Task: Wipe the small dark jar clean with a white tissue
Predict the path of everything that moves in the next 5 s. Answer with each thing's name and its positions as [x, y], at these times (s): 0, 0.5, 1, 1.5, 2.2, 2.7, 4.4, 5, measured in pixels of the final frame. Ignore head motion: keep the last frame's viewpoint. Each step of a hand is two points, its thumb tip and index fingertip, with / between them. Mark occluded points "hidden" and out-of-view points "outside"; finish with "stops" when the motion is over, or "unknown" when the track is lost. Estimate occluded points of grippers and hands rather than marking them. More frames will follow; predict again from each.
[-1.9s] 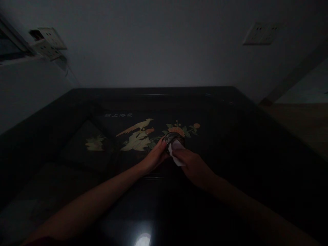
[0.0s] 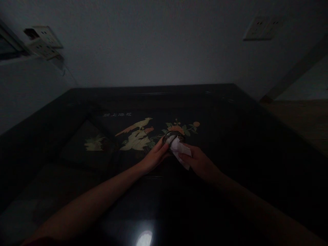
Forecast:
right hand: [177, 155]/[168, 151] [182, 160]/[169, 157] [179, 160]/[168, 155] [177, 158]/[167, 153] [181, 159]/[169, 154] [177, 156]/[169, 154] [181, 160]/[168, 154] [177, 156]/[169, 154]

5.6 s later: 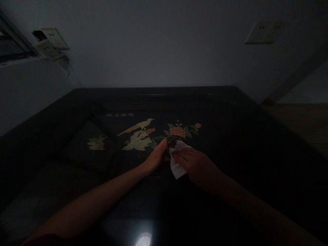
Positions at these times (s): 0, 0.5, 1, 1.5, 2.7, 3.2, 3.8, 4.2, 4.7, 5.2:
white tissue: [179, 159] [183, 155] [179, 157] [183, 150] [181, 159] [178, 157] [179, 152] [179, 155] [182, 155] [179, 152]
right hand: [181, 162]/[171, 157] [181, 155]/[171, 152] [181, 162]/[169, 156] [185, 156]/[173, 155] [182, 162]/[170, 157] [181, 161]/[167, 153] [182, 160]/[167, 151] [182, 161]/[168, 153] [185, 157]/[173, 153] [181, 159]/[168, 152]

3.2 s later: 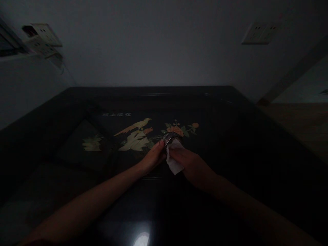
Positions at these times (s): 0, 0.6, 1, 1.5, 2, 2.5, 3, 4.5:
left hand: [164, 140]/[174, 141] [165, 140]/[174, 141] [165, 140]/[173, 139] [168, 146]/[174, 141] [168, 147]/[173, 141] [166, 145]/[173, 143] [167, 145]/[172, 140] [166, 142]/[172, 140]

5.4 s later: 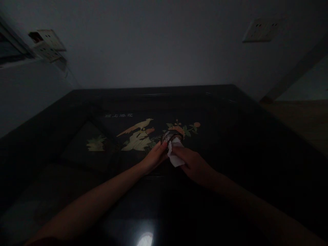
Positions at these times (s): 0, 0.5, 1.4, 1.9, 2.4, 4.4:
right hand: [179, 160]/[166, 150] [180, 156]/[169, 151] [179, 156]/[169, 150] [177, 153]/[169, 147] [183, 155]/[169, 152] [178, 161]/[168, 152]

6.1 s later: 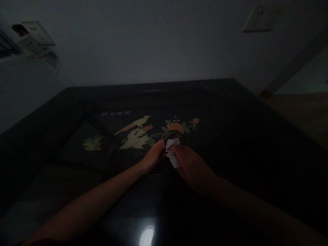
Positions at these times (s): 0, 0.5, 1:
right hand: [174, 161]/[166, 150] [173, 158]/[172, 145] [177, 158]/[169, 150]

